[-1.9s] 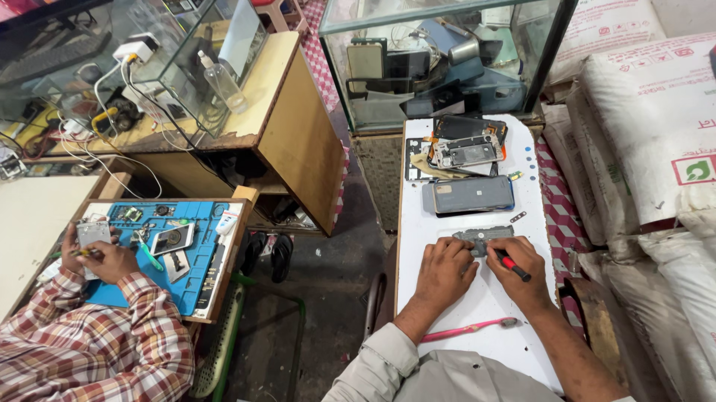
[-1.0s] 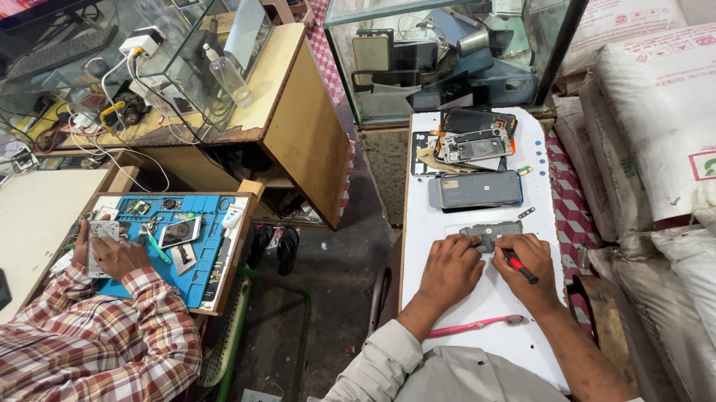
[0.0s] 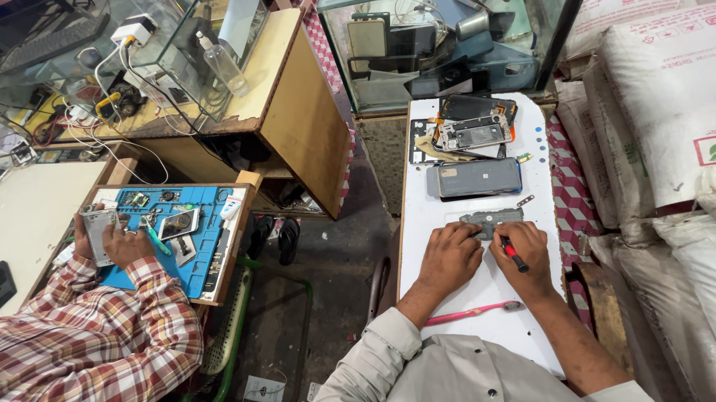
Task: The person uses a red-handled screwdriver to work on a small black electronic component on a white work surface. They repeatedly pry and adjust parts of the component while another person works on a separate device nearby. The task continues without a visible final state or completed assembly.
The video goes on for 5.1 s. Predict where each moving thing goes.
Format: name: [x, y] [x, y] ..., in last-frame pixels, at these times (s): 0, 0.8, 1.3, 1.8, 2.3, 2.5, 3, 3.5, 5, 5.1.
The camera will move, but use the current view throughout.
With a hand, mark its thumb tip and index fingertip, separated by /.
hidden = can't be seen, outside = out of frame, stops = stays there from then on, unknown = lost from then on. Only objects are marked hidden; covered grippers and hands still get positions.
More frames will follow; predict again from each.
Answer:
red-handled screwdriver: [511, 252] [506, 253] [510, 249] [521, 248] [515, 248] [516, 249] [515, 249] [515, 251] [527, 252] [528, 252]
dark gray phone inner plate: [491, 222] [495, 221] [495, 218] [490, 223] [489, 221] [488, 221] [486, 231] [483, 230] [483, 249] [482, 252]
left hand: [480, 252]/[478, 246] [482, 252]/[480, 245] [481, 250]/[480, 243] [479, 253]/[479, 241] [477, 252]/[472, 232] [479, 253]/[471, 234] [493, 273]/[488, 257] [493, 275]/[490, 255] [480, 254]/[479, 236] [480, 254]/[479, 238]
right hand: [494, 238]/[499, 233] [495, 237]/[500, 233] [496, 235]/[500, 231] [499, 235]/[501, 229] [489, 242]/[492, 231] [489, 241]/[493, 231] [491, 240]/[492, 233] [491, 240]/[492, 234] [512, 242]/[496, 228] [522, 249]/[498, 234]

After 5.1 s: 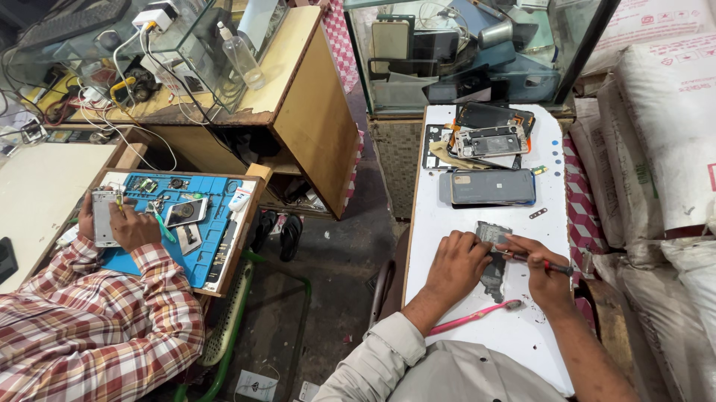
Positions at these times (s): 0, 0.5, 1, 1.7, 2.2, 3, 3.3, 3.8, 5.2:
red-handled screwdriver: [539, 262] [540, 260] [528, 260] [510, 263] stops
right hand: [534, 259]/[509, 242] [529, 252]/[511, 235] [513, 251]/[502, 236] [493, 263]/[494, 251] stops

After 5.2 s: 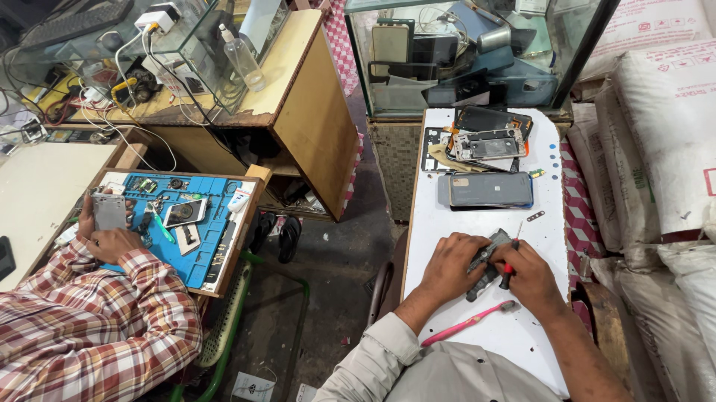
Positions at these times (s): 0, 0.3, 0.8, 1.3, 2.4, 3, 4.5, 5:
red-handled screwdriver: [509, 265] [505, 268] [507, 265] [509, 262] [517, 259] [525, 258] [502, 270] [512, 264]
left hand: [483, 269]/[488, 243] [483, 267]/[488, 244] [483, 269]/[487, 252] [484, 269]/[487, 255] [489, 276]/[488, 254] [490, 267]/[490, 259] [481, 260]/[485, 249] [497, 284]/[494, 248]
right hand: [495, 266]/[494, 257] [496, 267]/[493, 259] [494, 265]/[497, 258] [493, 265]/[494, 253] [501, 259]/[502, 249] [504, 252]/[507, 244] [498, 271]/[492, 263] [501, 265]/[503, 258]

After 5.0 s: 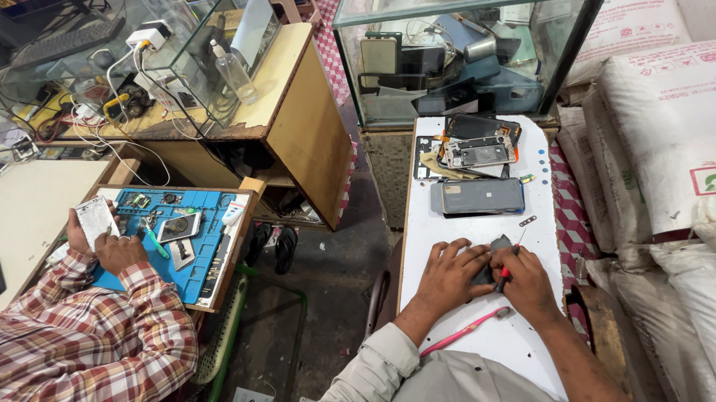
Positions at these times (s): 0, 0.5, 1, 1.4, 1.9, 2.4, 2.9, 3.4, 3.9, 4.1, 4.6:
red-handled screwdriver: [507, 269] [506, 268] [516, 263] [525, 263] [532, 261] [527, 264] [528, 263] [525, 263] [527, 260] [525, 261] [516, 263]
left hand: [492, 290]/[488, 254] [489, 286]/[487, 259] [486, 285]/[483, 263] [481, 281]/[484, 259] [476, 279]/[486, 256] [477, 279]/[484, 257] [472, 277]/[485, 257] [483, 276]/[485, 258] stops
right hand: [496, 271]/[497, 264] [497, 269]/[499, 264] [508, 268]/[505, 258] [512, 261]/[514, 254] [513, 255]/[516, 252] [510, 256]/[515, 252] [508, 257]/[512, 251] [505, 255]/[511, 249] [509, 252]/[515, 245] [508, 252]/[515, 245] [493, 259]/[501, 253]

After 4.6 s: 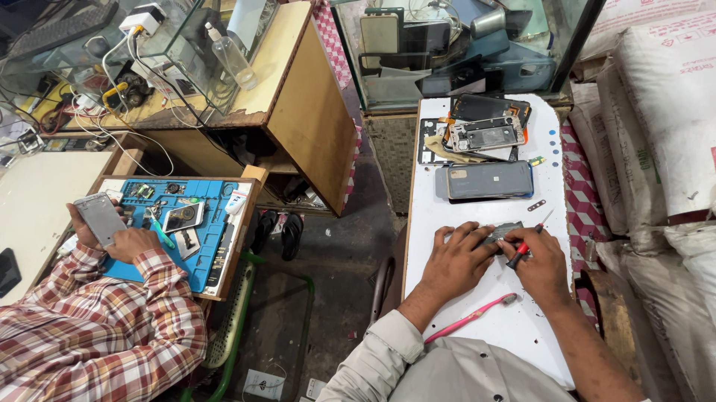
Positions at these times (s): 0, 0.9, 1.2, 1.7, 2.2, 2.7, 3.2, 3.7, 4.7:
red-handled screwdriver: [524, 248] [531, 246] [532, 241] [554, 235] [577, 247] [640, 269] [631, 263] [518, 256] [517, 250]
left hand: [491, 260]/[495, 244] [486, 259]/[486, 240] [485, 255]/[485, 230] [482, 258]/[481, 218] [490, 263]/[486, 227] [488, 265]/[483, 232] [488, 266]/[484, 233] [489, 266]/[484, 234] [486, 264]/[482, 241]
right hand: [500, 244]/[509, 238] [516, 239]/[524, 232] [513, 232]/[520, 228] [540, 234]/[540, 223] [556, 227]/[561, 225] [634, 257]/[633, 248] [607, 247]/[607, 248] [501, 251]/[505, 241] [513, 248]/[508, 236]

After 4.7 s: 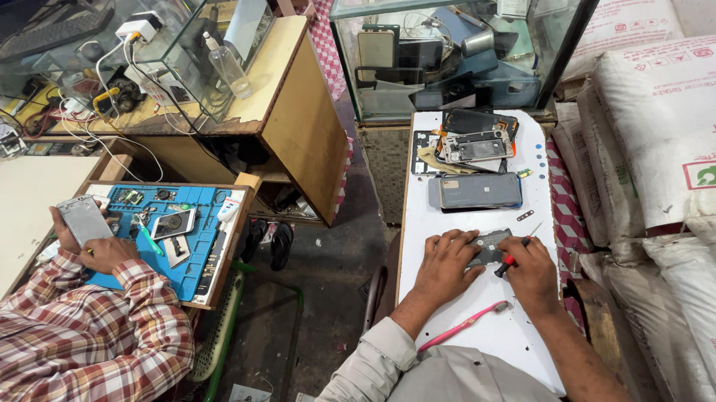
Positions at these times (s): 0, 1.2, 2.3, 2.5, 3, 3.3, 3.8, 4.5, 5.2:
red-handled screwdriver: [510, 258] [545, 269] [545, 271] [548, 274] [544, 276] [544, 279] stops
left hand: [481, 272]/[477, 249] [470, 264]/[472, 236] [472, 264]/[472, 238] [475, 269]/[474, 247] [475, 269]/[474, 248] [477, 270]/[474, 249] [482, 272]/[474, 243] [483, 273]/[476, 246] [482, 274]/[477, 248]
right hand: [506, 256]/[502, 244] [522, 255]/[523, 259] [519, 257]/[524, 260] [526, 259]/[528, 261] [517, 268]/[523, 264] [516, 267]/[521, 265] [513, 268]/[515, 263] [510, 272]/[512, 267] [515, 265]/[520, 264]

